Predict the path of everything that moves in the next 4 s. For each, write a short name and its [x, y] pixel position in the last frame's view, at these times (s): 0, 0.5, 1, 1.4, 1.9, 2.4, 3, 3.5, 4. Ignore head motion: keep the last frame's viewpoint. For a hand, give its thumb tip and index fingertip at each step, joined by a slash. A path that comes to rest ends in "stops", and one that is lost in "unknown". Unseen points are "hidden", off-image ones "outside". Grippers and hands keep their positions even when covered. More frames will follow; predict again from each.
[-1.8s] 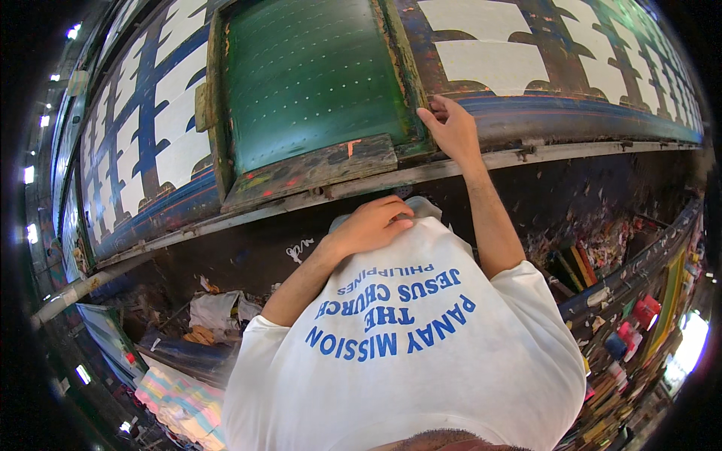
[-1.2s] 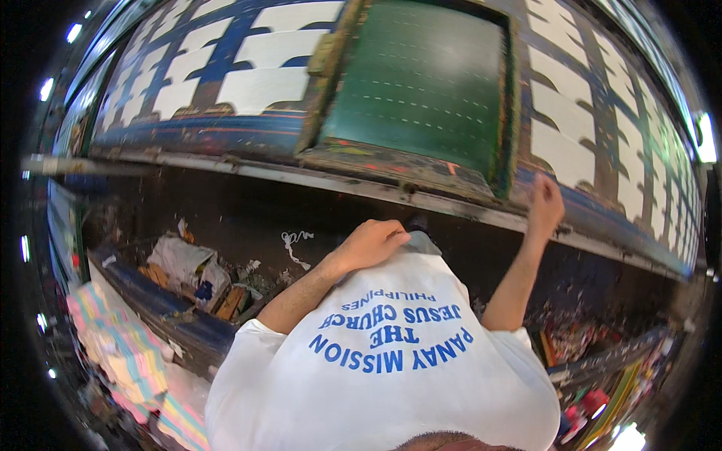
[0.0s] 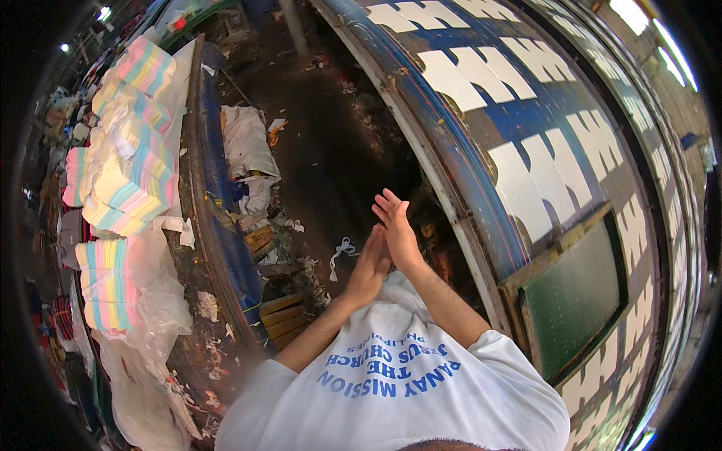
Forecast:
green wooden screen printing frame: [572, 293] [572, 293] [572, 293] [572, 293] [572, 293] [572, 293] [571, 294] [582, 280] [502, 127]
left hand: [386, 257]/[377, 232] [349, 166]/[340, 135] [325, 157]/[333, 156] [350, 189]/[351, 169] [409, 269]/[417, 249] [524, 257]/[527, 246] [545, 236]/[543, 221] [553, 222]/[546, 203] [413, 95]/[397, 83]
right hand: [402, 203]/[381, 192] [341, 172]/[330, 167] [334, 146]/[321, 135] [333, 210]/[327, 184] [428, 259]/[408, 245] [588, 350]/[586, 345] [556, 368]/[563, 370] [581, 371]/[588, 373] [587, 228]/[591, 225]

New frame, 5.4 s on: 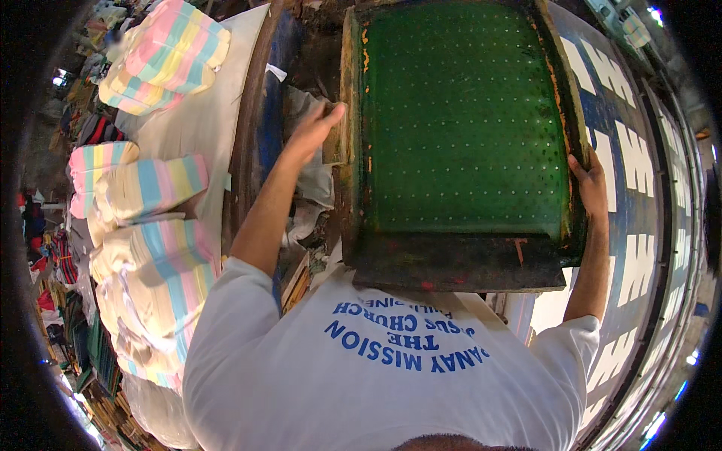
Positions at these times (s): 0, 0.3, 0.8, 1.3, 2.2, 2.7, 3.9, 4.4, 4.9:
green wooden screen printing frame: [463, 122] [462, 89] [450, 56] [470, 26] [545, 43] [526, 56] [538, 57] stops
left hand: [347, 114]/[331, 116] [311, 63]/[321, 85] [321, 32]/[329, 65] [377, 3]/[369, 24] outside [530, 1]/[526, 4] outside outside [535, 16]/[540, 18]
right hand: [571, 156]/[572, 141] [569, 128]/[572, 117] [546, 79]/[550, 71] [551, 74]/[559, 69] [577, 99]/[580, 115] [545, 113]/[551, 131] [491, 7]/[494, 4] outside outside

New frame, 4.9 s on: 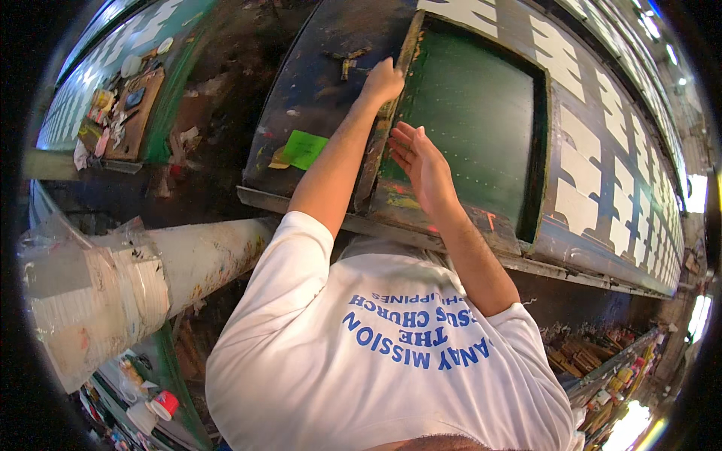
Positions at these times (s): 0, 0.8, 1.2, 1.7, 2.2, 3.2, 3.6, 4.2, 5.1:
left hand: [396, 74]/[388, 61] [407, 102]/[374, 78] [391, 125]/[361, 105] [413, 86]/[384, 54] [393, 78]/[377, 79] [316, 211]/[311, 209] [416, 265]/[416, 241] [511, 304]/[517, 283] [527, 293]/[522, 285]
right hand: [422, 128]/[398, 124] [418, 154]/[411, 144] [405, 169]/[399, 159] [382, 194]/[379, 183] [391, 192]/[388, 180] [404, 232]/[400, 217] [463, 270]/[448, 256] [581, 272]/[568, 250] [521, 215]/[521, 205]

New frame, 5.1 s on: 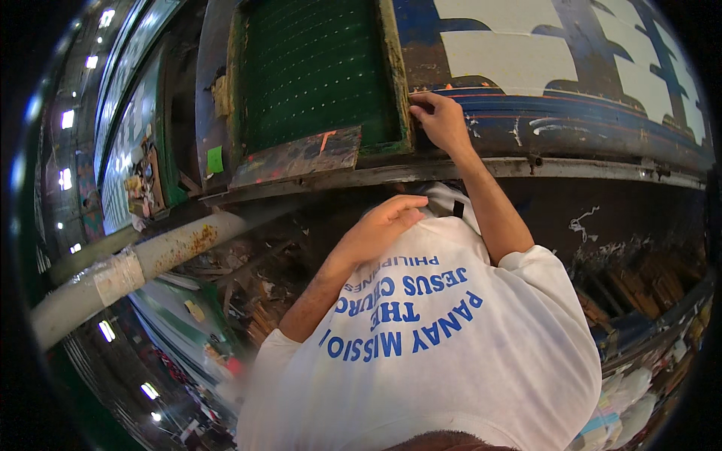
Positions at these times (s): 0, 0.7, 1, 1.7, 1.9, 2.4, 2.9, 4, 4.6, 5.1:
left hand: [415, 213]/[427, 202] [410, 219]/[420, 202] [410, 224]/[422, 203] [397, 229]/[402, 213] [398, 220]/[400, 207] [456, 199]/[452, 186] [436, 189]/[435, 182] [391, 152]/[394, 143] [396, 142]/[395, 138] [402, 144]/[399, 138]
right hand: [411, 108]/[412, 95] [421, 104]/[419, 90] [426, 118]/[426, 95] [433, 194]/[428, 185] [443, 197]/[438, 189] [488, 198]/[481, 180] [525, 209]/[529, 207] [473, 195]/[473, 189] [442, 195]/[441, 188] [443, 199]/[441, 193]

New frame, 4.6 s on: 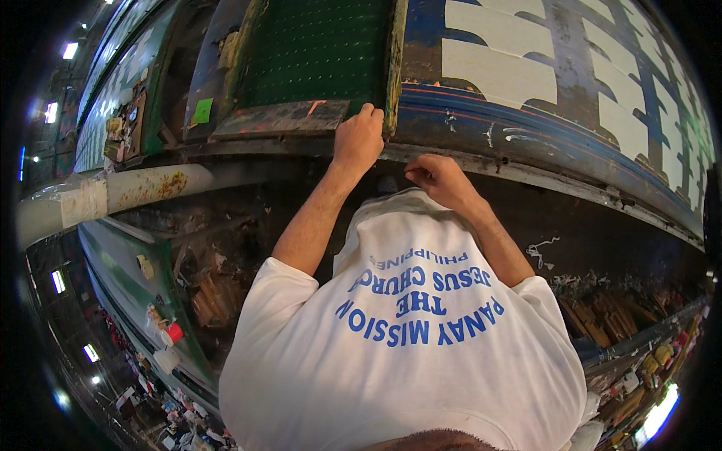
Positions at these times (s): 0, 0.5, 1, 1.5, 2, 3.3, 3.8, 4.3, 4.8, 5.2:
left hand: [378, 123]/[378, 120] [383, 125]/[382, 120] [394, 129]/[388, 119] [393, 88]/[378, 87] [387, 86]/[378, 91] [391, 70]/[386, 71] [393, 82]/[390, 79] [394, 75]/[388, 72] [398, 131]/[394, 131] [373, 174]/[372, 162]
right hand: [411, 177]/[410, 171] [411, 181]/[410, 175] [415, 179]/[414, 175] [415, 173]/[415, 168] [427, 165]/[426, 161] [457, 184]/[455, 179] [444, 190]/[443, 184] [433, 186]/[432, 181] [432, 138]/[430, 132] [413, 91]/[413, 80]

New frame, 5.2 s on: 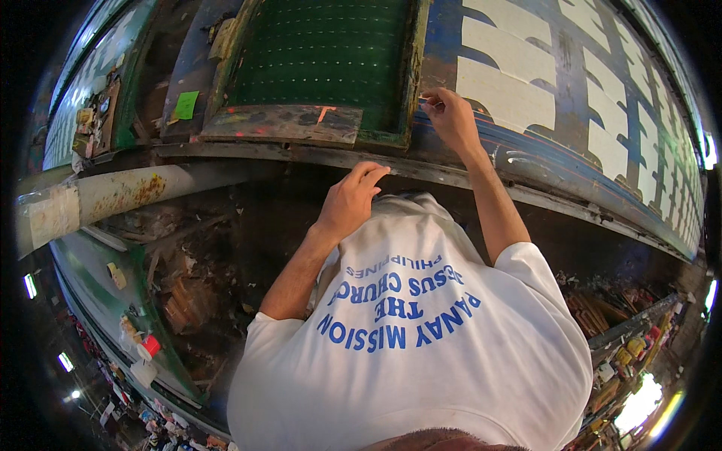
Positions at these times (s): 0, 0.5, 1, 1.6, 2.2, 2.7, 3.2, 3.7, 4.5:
left hand: [383, 189]/[382, 177] [378, 208]/[379, 196] [369, 185]/[368, 165] [304, 210]/[299, 193] [286, 277]/[263, 244] [273, 261]/[272, 240] [259, 289]/[252, 280] [237, 366]/[219, 359] [224, 314]/[211, 286]
right hand: [425, 106]/[425, 94] [424, 101]/[426, 88] [417, 113]/[398, 96] [361, 229]/[349, 201] [328, 253]/[300, 231] [272, 298]/[239, 275] [194, 293]/[194, 291] [254, 327]/[259, 323] [273, 274]/[264, 264]

